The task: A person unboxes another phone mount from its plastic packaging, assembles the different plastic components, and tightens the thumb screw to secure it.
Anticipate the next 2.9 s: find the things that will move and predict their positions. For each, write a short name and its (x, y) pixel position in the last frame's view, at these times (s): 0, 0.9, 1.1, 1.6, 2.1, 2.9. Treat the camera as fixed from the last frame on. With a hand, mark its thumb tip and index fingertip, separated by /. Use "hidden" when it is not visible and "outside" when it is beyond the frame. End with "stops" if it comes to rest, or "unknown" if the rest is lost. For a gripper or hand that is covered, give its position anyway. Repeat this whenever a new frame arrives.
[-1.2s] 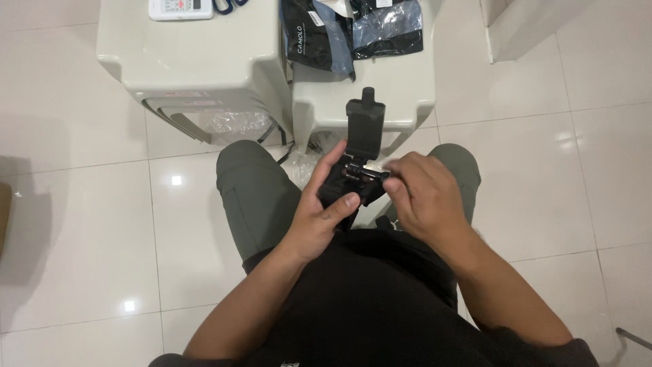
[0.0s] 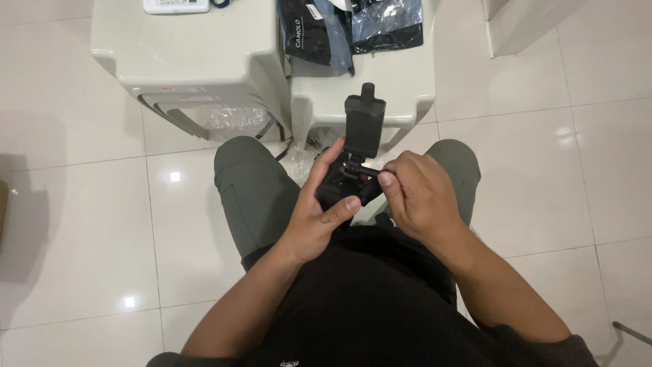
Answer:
black thumb screw: (373, 172) (372, 177) (371, 180) (369, 185) (368, 185) (377, 187)
left hand: (355, 196)/(340, 137) (361, 200)/(341, 140) (363, 205)/(345, 145) (351, 201)/(340, 145) (351, 202)/(344, 149) (362, 214)/(348, 145)
right hand: (382, 176)/(384, 172) (374, 189)/(383, 169) (375, 187)/(386, 187) (370, 195)/(385, 186) (366, 198)/(381, 188) (380, 197)/(387, 196)

